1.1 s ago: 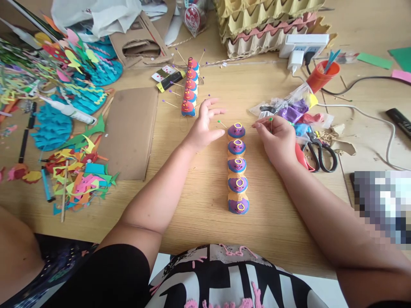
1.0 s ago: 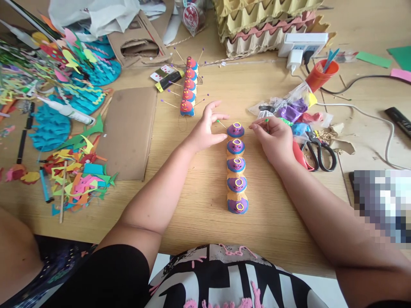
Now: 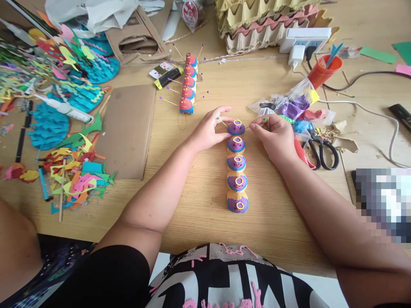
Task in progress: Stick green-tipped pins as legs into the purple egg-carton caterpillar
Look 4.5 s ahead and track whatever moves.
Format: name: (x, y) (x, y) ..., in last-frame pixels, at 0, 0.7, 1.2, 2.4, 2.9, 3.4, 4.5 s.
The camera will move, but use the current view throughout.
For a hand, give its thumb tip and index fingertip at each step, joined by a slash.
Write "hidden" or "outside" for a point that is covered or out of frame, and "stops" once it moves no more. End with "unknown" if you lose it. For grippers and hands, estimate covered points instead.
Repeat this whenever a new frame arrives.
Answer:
left hand: (230, 136)/(232, 109) (229, 137)/(233, 110) (230, 138)/(235, 112) (228, 137)/(235, 121) stops

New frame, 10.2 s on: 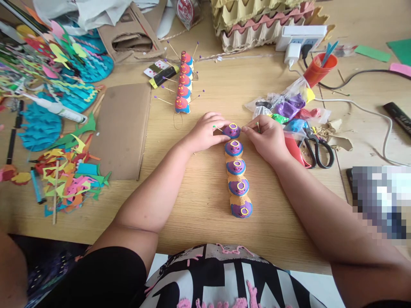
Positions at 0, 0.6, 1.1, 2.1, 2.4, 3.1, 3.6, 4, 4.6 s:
left hand: (228, 138)/(232, 126) (229, 137)/(233, 126) (228, 138)/(233, 127) (228, 136)/(233, 123) (227, 134)/(231, 119) (231, 135)/(236, 118) (230, 136)/(236, 120) stops
right hand: (241, 127)/(250, 132) (240, 128)/(249, 132) (239, 128)/(248, 132) (250, 126)/(252, 118) (249, 118)/(254, 123) (241, 126)/(247, 128) (240, 128)/(249, 132) stops

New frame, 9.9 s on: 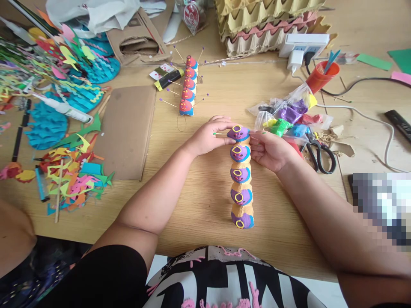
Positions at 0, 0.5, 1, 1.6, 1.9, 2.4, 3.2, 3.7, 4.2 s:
left hand: (234, 142)/(240, 127) (234, 142)/(240, 128) (234, 142)/(240, 127) (234, 142)/(240, 128) (234, 143)/(240, 128) (234, 142)/(240, 128) (234, 142)/(240, 128) (233, 139)/(239, 123) (230, 136)/(232, 123)
right hand: (245, 133)/(257, 137) (245, 133)/(257, 137) (245, 133)/(257, 137) (244, 132)/(259, 137) (245, 133)/(257, 136) (247, 129)/(257, 136) (245, 131)/(256, 137) (248, 130)/(255, 132) (248, 136)/(255, 128)

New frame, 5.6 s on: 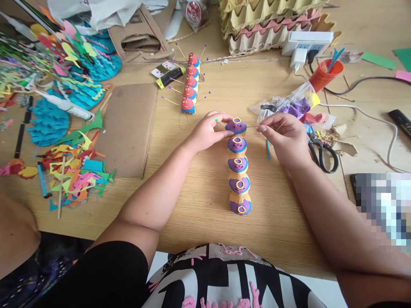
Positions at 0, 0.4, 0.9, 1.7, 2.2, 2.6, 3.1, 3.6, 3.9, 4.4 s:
right hand: (255, 125)/(265, 126) (257, 124)/(262, 129) (255, 128)/(257, 115) (250, 128)/(253, 132) (249, 130)/(251, 133) (249, 131)/(251, 134) (249, 130)/(253, 135) (250, 131)/(253, 134) (250, 131)/(251, 132) (250, 135)/(251, 129)

